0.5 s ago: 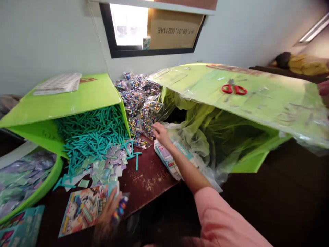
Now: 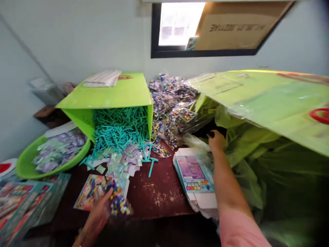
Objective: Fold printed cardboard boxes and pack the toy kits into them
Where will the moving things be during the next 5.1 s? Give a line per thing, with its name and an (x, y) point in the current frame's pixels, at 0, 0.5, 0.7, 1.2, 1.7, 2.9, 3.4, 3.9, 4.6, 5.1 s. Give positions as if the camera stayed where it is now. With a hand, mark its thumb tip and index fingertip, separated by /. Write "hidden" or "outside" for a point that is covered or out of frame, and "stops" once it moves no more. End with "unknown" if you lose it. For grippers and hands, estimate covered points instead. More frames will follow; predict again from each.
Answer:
printed teal toy box: (97, 193) (97, 193) (97, 193) (97, 193) (97, 193) (94, 199) (96, 197) (101, 205) (100, 206) (96, 212)
bags of colorful beads: hidden (112, 196) (108, 200) (97, 208) (103, 200) hidden hidden hidden hidden hidden
black plastic pegboard: (215, 132) (154, 175) (112, 205) (93, 201) hidden hidden hidden hidden hidden hidden
teal T-shaped tool: hidden hidden hidden (144, 151) (94, 198) hidden hidden hidden hidden hidden
right hand: (210, 135)/(211, 132) outside/(107, 217) (115, 222)/(116, 197) (141, 154)/(144, 151) (101, 213)/(98, 200) (115, 207)/(112, 197) (102, 206)/(100, 205) (111, 189)/(112, 184) (108, 186)/(103, 185) (101, 197)/(96, 194)

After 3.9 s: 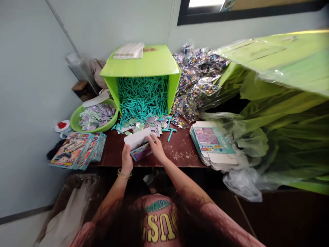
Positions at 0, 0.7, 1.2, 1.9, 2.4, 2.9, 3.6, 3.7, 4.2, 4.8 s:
printed teal toy box: (140, 145) (142, 144) (142, 146) (145, 148) (144, 149) (67, 147) (64, 146) stops
printed teal toy box: (212, 143) (212, 143) (212, 143) (212, 143) (212, 143) (212, 143) (174, 143) (149, 145) (142, 146) (136, 169)
left hand: (127, 144)/(132, 139) (134, 138)/(135, 136) (136, 139)/(138, 136) (136, 149)/(136, 142) (135, 158)/(129, 148) (83, 149)/(79, 142) (158, 160)/(159, 152) (151, 152)/(150, 147) (138, 150)/(140, 150) (127, 157)/(123, 150)
right hand: (147, 136)/(145, 136) (147, 132)/(141, 132) (142, 139)/(137, 138) (147, 143)/(141, 140) (159, 145)/(159, 133) (164, 151)/(162, 146) (176, 162)/(173, 155) (159, 169)/(157, 158) (148, 149)/(152, 138) (144, 155)/(143, 149)

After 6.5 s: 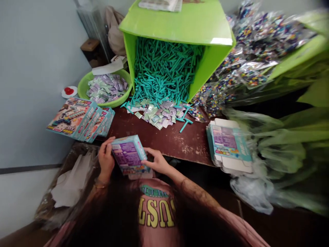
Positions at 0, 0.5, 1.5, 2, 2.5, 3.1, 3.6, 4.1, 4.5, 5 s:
printed teal toy box: (130, 156) (137, 141) (132, 129) (128, 128) (117, 134) (126, 131) (128, 133) (132, 134) (138, 133) (136, 133)
small pastel sachets: hidden hidden hidden hidden (169, 123) (166, 122) (160, 146) hidden hidden hidden
white paper card: hidden hidden hidden hidden hidden hidden hidden (172, 113) (165, 128) (165, 128)
left hand: (110, 143)/(113, 140) (156, 153)/(156, 141) (123, 135)/(127, 128) (116, 135)/(121, 129) (100, 138)/(107, 133) (112, 137)/(118, 132) (115, 137)/(121, 131) (119, 138)/(125, 133) (126, 137)/(131, 132) (123, 136)/(129, 132)
right hand: (142, 161)/(140, 147) (173, 126)/(175, 120) (178, 118)/(176, 119) (153, 133)/(153, 127) (168, 132)/(167, 126) (161, 124)/(164, 118) (169, 152)/(163, 144) (182, 110)/(179, 113) (184, 114)/(180, 114) (184, 111)/(183, 123)

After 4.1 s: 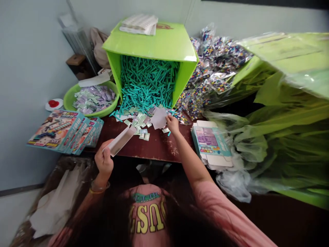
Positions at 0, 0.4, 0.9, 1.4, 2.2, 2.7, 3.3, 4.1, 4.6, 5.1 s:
printed teal toy box: (120, 141) (126, 140) (125, 140) (125, 139) (120, 136) (122, 133) stops
white paper card: (159, 119) (154, 133) (154, 133) (154, 133) (154, 133) (154, 133) (154, 133) (154, 133) (154, 133) hidden
white paper card: hidden (166, 115) (166, 115) (161, 126) stops
bags of colorful beads: hidden hidden hidden hidden (190, 112) (152, 141) (148, 143) (145, 129) (153, 142) (163, 138)
teal T-shaped tool: hidden hidden hidden hidden hidden hidden hidden (145, 126) (154, 143) (162, 133)
black plastic pegboard: hidden hidden hidden hidden hidden hidden hidden hidden (252, 104) (182, 115)
left hand: (107, 147)/(113, 141) (114, 144)/(120, 139) (111, 144)/(117, 139) (112, 143)/(118, 138) (143, 151)/(139, 141) (155, 143)/(153, 140) (150, 140)/(150, 138) (146, 127)/(150, 127) (156, 134)/(153, 134) (163, 134)/(161, 133)
right hand: (167, 116)/(165, 118) (168, 119)/(166, 119) (168, 116)/(169, 127) (173, 114)/(171, 120) (189, 119)/(188, 114) (175, 112)/(173, 109) (191, 110)/(197, 107) (153, 129)/(150, 126) (245, 106)/(249, 103) (190, 129)/(188, 119)

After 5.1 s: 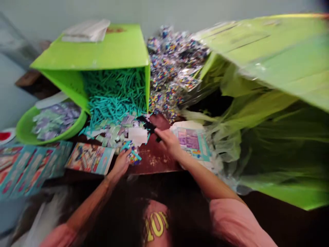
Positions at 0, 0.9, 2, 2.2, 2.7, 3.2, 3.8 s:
printed teal toy box: (90, 158) (82, 162) (89, 160) (93, 163) (88, 159) (88, 165) (85, 165)
bags of colorful beads: (133, 155) (125, 165) (92, 161) (89, 170) hidden hidden hidden
teal T-shaped tool: (131, 150) (121, 159) hidden hidden hidden hidden hidden
black plastic pegboard: (148, 126) (125, 157) (95, 156) hidden hidden hidden hidden
left hand: (132, 151)/(131, 150) (97, 172)/(98, 163) (74, 170)/(79, 157) (71, 171)/(81, 158) (71, 168)/(75, 158) (74, 163)/(78, 154) (66, 167)/(71, 155)
right hand: (159, 140)/(155, 130) (128, 164)/(128, 159) (96, 158)/(96, 140) (102, 152)/(102, 135) (90, 152)/(94, 133) (94, 152)/(83, 155) (82, 158)/(78, 157)

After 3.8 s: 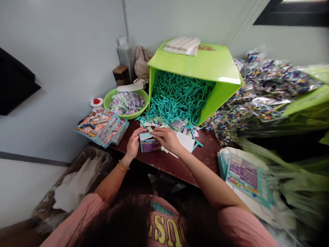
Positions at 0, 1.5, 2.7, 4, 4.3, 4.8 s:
printed teal toy box: (150, 142) (92, 116) stops
printed teal toy box: (247, 180) (245, 176) (151, 166) (148, 175) (148, 177) (143, 178)
left hand: (141, 137)/(145, 130) (171, 169)/(175, 166) (148, 152)/(144, 142) (140, 160)/(143, 156) (140, 161)/(143, 157) (136, 163)/(139, 163)
right hand: (154, 136)/(149, 133) (220, 167)/(239, 164) (164, 153)/(162, 149) (148, 161)/(145, 157) (147, 162)/(145, 160) (150, 165)/(146, 163)

